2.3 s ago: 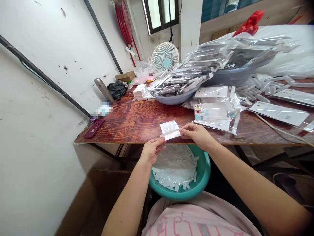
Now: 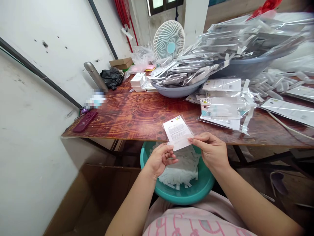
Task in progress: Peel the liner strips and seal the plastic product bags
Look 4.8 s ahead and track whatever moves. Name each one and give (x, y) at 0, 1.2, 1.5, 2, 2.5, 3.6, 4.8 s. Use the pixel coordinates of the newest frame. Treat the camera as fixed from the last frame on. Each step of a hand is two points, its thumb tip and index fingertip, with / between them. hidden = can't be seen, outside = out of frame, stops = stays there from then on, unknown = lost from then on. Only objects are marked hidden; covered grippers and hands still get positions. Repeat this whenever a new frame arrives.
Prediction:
clear bag with printed card: (178, 133) (180, 126) (172, 125) (168, 128) (164, 131) (158, 125) (160, 125)
white liner strip: (178, 140) (173, 148) (176, 149) hidden hidden hidden hidden
left hand: (173, 146)/(172, 147) (170, 149)/(177, 151) (171, 149)/(177, 155) (172, 150)/(176, 158) (172, 150)/(177, 157) (163, 140)/(166, 150) (164, 139)/(167, 138)
right hand: (191, 140)/(198, 141) (177, 149)/(175, 150) (175, 150)/(176, 151) (175, 149)/(178, 152) (176, 151)/(179, 152) (189, 145)/(189, 141) (175, 128)/(181, 128)

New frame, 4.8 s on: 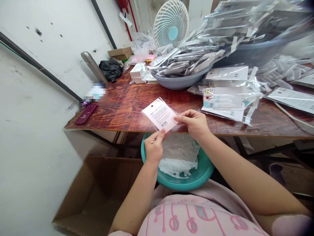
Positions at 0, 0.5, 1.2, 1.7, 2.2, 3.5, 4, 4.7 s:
clear bag with printed card: (160, 115) (164, 114) (168, 120) (110, 164) (140, 168) stops
clear bag with printed card: (224, 99) (224, 99) (224, 99) (227, 97) (218, 83) (183, 122) (185, 131) (183, 133)
white liner strip: hidden hidden hidden hidden (227, 61) (188, 136) (188, 143) (191, 141)
left hand: (164, 130)/(167, 129) (173, 130)/(169, 124) (165, 131)/(164, 130) (103, 169)/(110, 170) (148, 135)/(147, 123) (170, 132)/(176, 134) (179, 145)/(176, 146) (181, 157)/(182, 152)
right hand: (175, 118)/(181, 118) (179, 127)/(194, 122) (183, 121)/(187, 126) (246, 99)/(247, 102) (229, 73)/(235, 70) (200, 128)/(196, 128) (200, 146)/(202, 146) (200, 142)/(203, 143)

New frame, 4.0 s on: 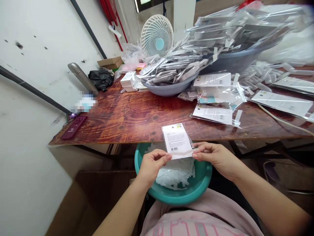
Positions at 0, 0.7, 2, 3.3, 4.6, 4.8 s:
clear bag with printed card: (177, 140) (175, 143) (173, 143) (156, 132) (150, 123) (150, 123)
left hand: (172, 156)/(170, 157) (175, 170)/(176, 164) (175, 159)/(176, 159) (165, 154)/(169, 160) (161, 145)/(160, 145) (161, 146)/(161, 145)
right hand: (193, 156)/(196, 155) (193, 151)/(196, 152) (187, 151)/(193, 152) (168, 154)/(171, 157) (177, 135)/(177, 127) (174, 130)/(178, 127)

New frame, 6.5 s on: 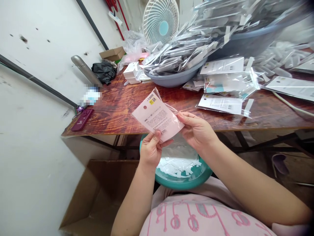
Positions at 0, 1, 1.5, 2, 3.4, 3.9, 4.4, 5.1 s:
clear bag with printed card: (157, 117) (147, 203) (147, 203) (147, 203) (147, 203) (147, 203) (147, 203) hidden
clear bag with printed card: (222, 104) (223, 101) (215, 168) (197, 149) (204, 131) (210, 121) (201, 114) (185, 107)
white liner strip: (248, 108) (239, 112) (230, 117) (190, 111) (192, 99) (202, 90) (197, 88) (183, 90)
left hand: (159, 131)/(160, 129) (126, 171)/(123, 163) (191, 116)/(200, 120) (184, 117)/(188, 118) (173, 106)/(165, 101) (189, 174)/(185, 181) (178, 151)/(174, 155) (171, 98)/(167, 97)
right hand: (178, 115)/(180, 116) (244, 107)/(235, 109) (257, 138)/(233, 145) (198, 133)/(193, 116) (204, 106)/(206, 107) (214, 93)/(217, 97) (204, 90)/(208, 94) (192, 94)/(195, 91)

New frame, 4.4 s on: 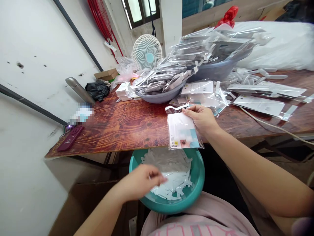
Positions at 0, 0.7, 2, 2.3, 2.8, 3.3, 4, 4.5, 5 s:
clear bag with printed card: (183, 129) (166, 124) (169, 146) (169, 146) (169, 145) (171, 139) (173, 141) (167, 138) (163, 142)
white liner strip: (177, 108) (164, 111) (173, 158) (173, 159) (172, 158) (176, 149) (175, 149) (170, 147) (167, 150)
left hand: (163, 166)/(161, 171) (154, 118)/(151, 117) (170, 172)/(167, 165) (170, 167)/(166, 165) (165, 159)/(163, 160) (168, 163)/(166, 158) (169, 157)/(166, 159) (167, 158)/(167, 155) (167, 156)/(169, 161)
right hand: (181, 109)/(186, 112) (171, 114)/(173, 111) (183, 156)/(184, 156) (182, 158)/(183, 158) (180, 161)/(181, 158) (186, 151)/(186, 149) (185, 151)/(189, 149) (181, 148)/(186, 149) (176, 148)/(184, 148)

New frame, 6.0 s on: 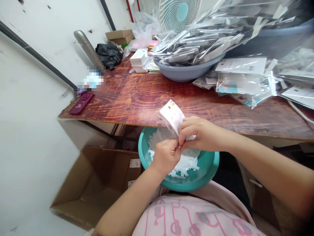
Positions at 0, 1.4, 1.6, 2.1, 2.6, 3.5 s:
clear bag with printed card: (173, 118) (153, 109) (155, 111) (160, 109) (158, 110) (162, 109)
left hand: (176, 145)/(180, 152) (167, 128)/(168, 132) (167, 129)/(170, 133) (170, 130)/(173, 134) (167, 127)/(170, 131) (163, 128)/(163, 125)
right hand: (180, 146)/(183, 147) (188, 155)/(187, 156) (193, 139)/(191, 132) (186, 121)/(187, 117) (179, 116)/(183, 114) (182, 119)/(192, 112)

